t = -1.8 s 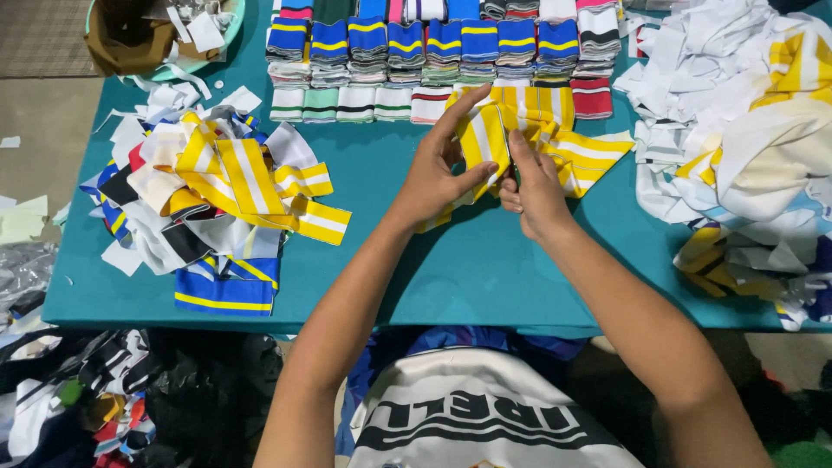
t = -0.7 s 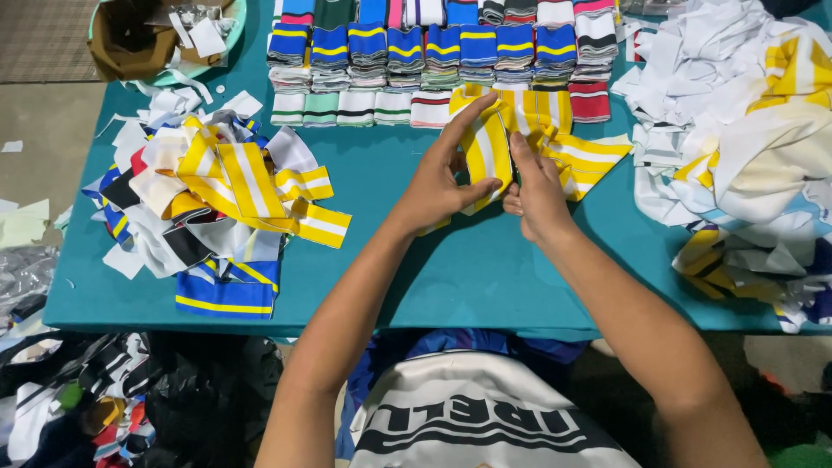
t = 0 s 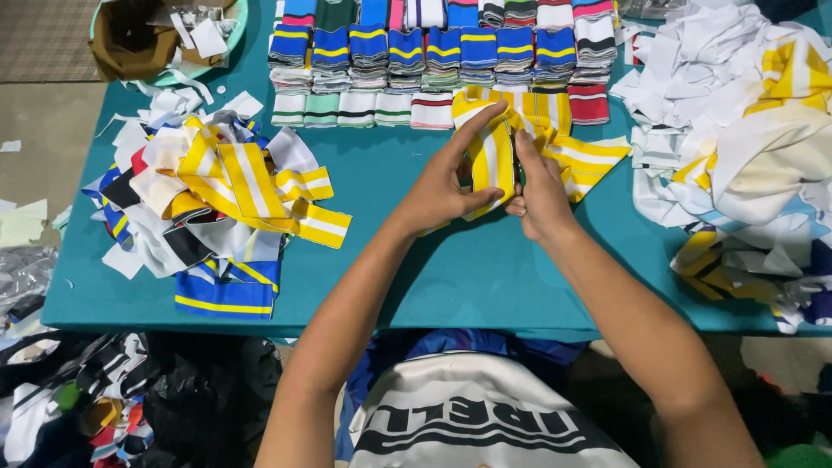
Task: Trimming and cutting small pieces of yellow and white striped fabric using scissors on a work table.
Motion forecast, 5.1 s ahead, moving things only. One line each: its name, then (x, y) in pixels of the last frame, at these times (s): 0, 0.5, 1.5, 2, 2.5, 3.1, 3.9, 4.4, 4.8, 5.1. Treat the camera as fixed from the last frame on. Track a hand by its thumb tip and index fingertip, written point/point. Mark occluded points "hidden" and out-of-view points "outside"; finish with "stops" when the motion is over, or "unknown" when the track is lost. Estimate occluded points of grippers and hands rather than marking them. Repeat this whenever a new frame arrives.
small thread snips: (516, 161) (528, 155) (552, 154) (527, 165) (499, 177) (499, 156) (501, 160) (504, 159) (495, 152) (495, 148)
yellow and white striped fabric sheet: (553, 137) (538, 128) (521, 161) (525, 157) (536, 132) (547, 136) (549, 137) (552, 136) (548, 135) (546, 134)
yellow and white striped fabric strip: (490, 159) (474, 161) (445, 186) (457, 176) (457, 155) (467, 152) (474, 153) (477, 155) (465, 158) (460, 153)
left hand: (501, 196)/(503, 105) (486, 157)/(481, 100) (450, 134)/(464, 110) (477, 149)/(467, 90) (479, 156)/(462, 81) (488, 163)/(474, 86) (492, 171)/(481, 91) (498, 171)/(483, 91) (473, 139)/(467, 93) (471, 140)/(461, 89)
right hand: (513, 121)/(513, 161) (495, 148)/(515, 170) (539, 164)/(549, 167) (567, 112)/(536, 147) (500, 150)/(494, 177) (505, 147)/(500, 170) (505, 146)/(501, 169) (508, 144)/(508, 175) (501, 146)/(493, 175) (503, 145)/(504, 173)

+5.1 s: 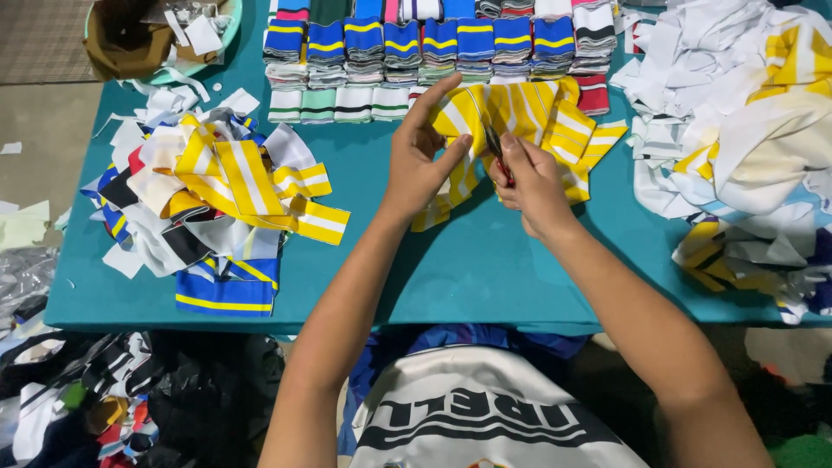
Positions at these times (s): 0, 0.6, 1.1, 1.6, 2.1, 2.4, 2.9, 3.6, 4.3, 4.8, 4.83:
small thread snips: (494, 140) (497, 143) (494, 144) (496, 144) (501, 152) (501, 153) (503, 153) (508, 152) (525, 140) (535, 133) (537, 133)
yellow and white striped fabric sheet: (546, 125) (547, 125) (545, 125) (547, 124) (555, 125) (555, 125) (556, 126) (559, 126) (549, 125) (522, 145) (522, 148)
yellow and white striped fabric strip: (459, 146) (467, 143) (465, 140) (467, 139) (473, 145) (474, 145) (476, 148) (481, 154) (470, 167) (449, 170) (450, 173)
left hand: (470, 132)/(458, 80) (487, 152)/(479, 91) (483, 151)/(470, 86) (490, 156)/(476, 84) (494, 164)/(483, 90) (494, 167)/(486, 90) (496, 168)/(488, 93) (494, 180)/(498, 95) (481, 137)/(477, 92) (437, 122)/(449, 78) (435, 122)/(447, 79)
right hand: (503, 137)/(504, 166) (505, 139)/(496, 157) (498, 141)/(497, 164) (501, 140)/(504, 165) (505, 139)/(504, 165) (506, 137)/(502, 162) (508, 137)/(506, 163) (514, 133)/(506, 155) (494, 146)/(503, 170) (534, 140)/(537, 131) (537, 137)/(540, 130)

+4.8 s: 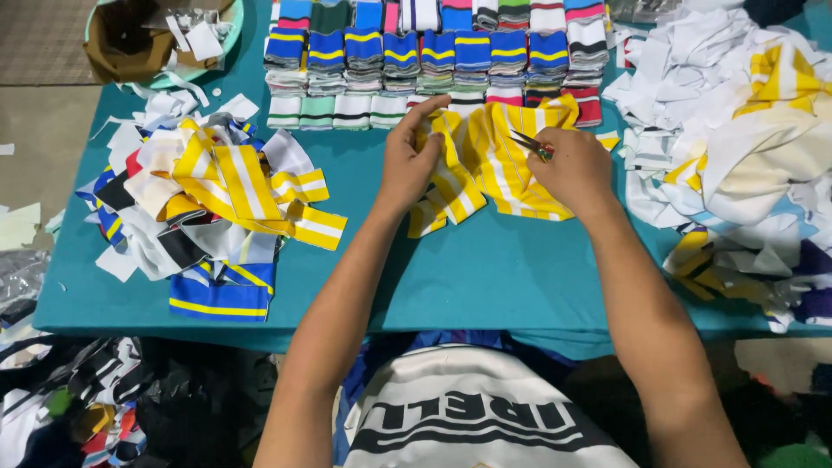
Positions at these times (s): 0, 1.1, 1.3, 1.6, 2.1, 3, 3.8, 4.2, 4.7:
small thread snips: (534, 147) (539, 146) (515, 159) (500, 166) (495, 162) (497, 163) (500, 166) (502, 166) (504, 159)
yellow and white striped fabric sheet: (520, 161) (528, 163) (569, 140) (560, 152) (560, 154) (560, 153) (562, 154) stops
yellow and white striped fabric strip: (449, 185) (452, 192) (454, 192) (455, 176) (468, 157) (472, 159) (477, 163) stops
left hand: (434, 134)/(447, 93) (457, 153)/(462, 117) (465, 144)/(467, 100) (466, 143)/(458, 89) (487, 167)/(483, 102) (491, 178)/(491, 107) (495, 184)/(498, 110) stops
right hand: (534, 151)/(537, 144) (527, 139)/(529, 132) (495, 148)/(502, 154) (513, 143)/(478, 184) (504, 143)/(494, 196) (502, 141)/(496, 194) (505, 141)/(495, 188) (506, 140)/(499, 186) (513, 139)/(501, 184)

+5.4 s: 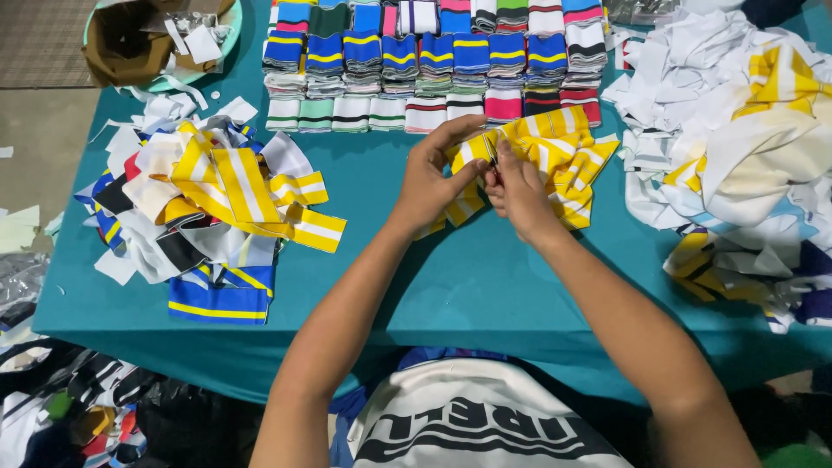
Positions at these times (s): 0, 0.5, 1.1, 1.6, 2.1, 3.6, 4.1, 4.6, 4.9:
small thread snips: (494, 156) (492, 155) (493, 155) (494, 154) (495, 155) (508, 154) (487, 175) (563, 154) (614, 154)
yellow and white striped fabric sheet: (559, 155) (549, 153) (549, 153) (550, 153) (546, 154) (523, 165) stops
yellow and white striped fabric strip: (469, 156) (467, 154) (469, 153) (471, 154) (472, 155) (470, 159) (444, 172) (438, 149) (445, 157)
left hand: (486, 164)/(486, 115) (482, 158)/(477, 110) (483, 160)/(478, 110) (486, 163)/(481, 113) (488, 168)/(485, 117) (492, 167)/(487, 114) (408, 108)/(402, 98) (298, 94)/(288, 89) (254, 109)/(245, 106)
right hand: (505, 141)/(488, 187) (501, 143)/(488, 189) (500, 141)/(490, 191) (502, 142)/(488, 188) (505, 139)/(492, 188) (521, 132)/(498, 174) (456, 202)/(474, 188) (538, 186)/(535, 156) (587, 194)/(573, 179)

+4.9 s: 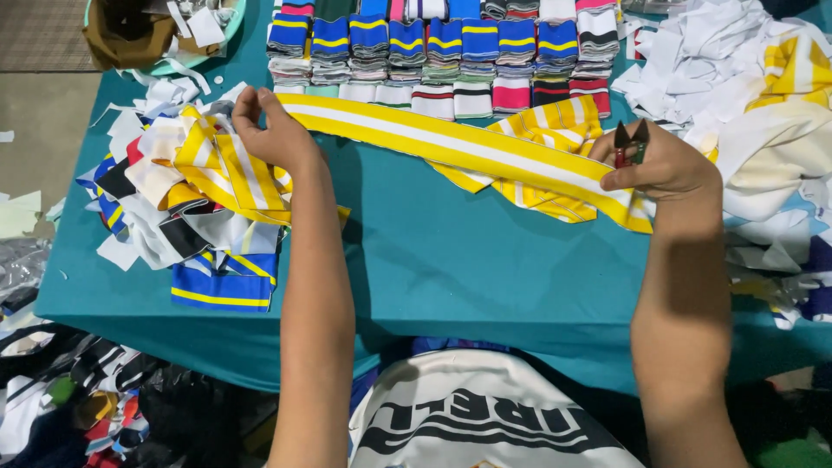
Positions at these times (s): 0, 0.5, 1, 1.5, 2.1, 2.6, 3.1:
small thread snips: (629, 146) (623, 117) (594, 124) (587, 125) (516, 157) (534, 144) (525, 166)
yellow and white striped fabric strip: (455, 147) (380, 168) (385, 171) (397, 172) (470, 180) (479, 162) (477, 174)
left hand: (260, 94)/(250, 91) (255, 92)/(243, 85) (262, 87)/(247, 71) (374, 173)/(377, 162) (494, 156)/(497, 130) (457, 128)/(455, 114) (455, 159)/(454, 125)
right hand: (600, 187)/(586, 171) (592, 147)/(578, 146) (565, 148)/(554, 146) (560, 148)/(549, 139) (481, 186)/(497, 192) (501, 168)/(518, 149) (504, 202)/(524, 180)

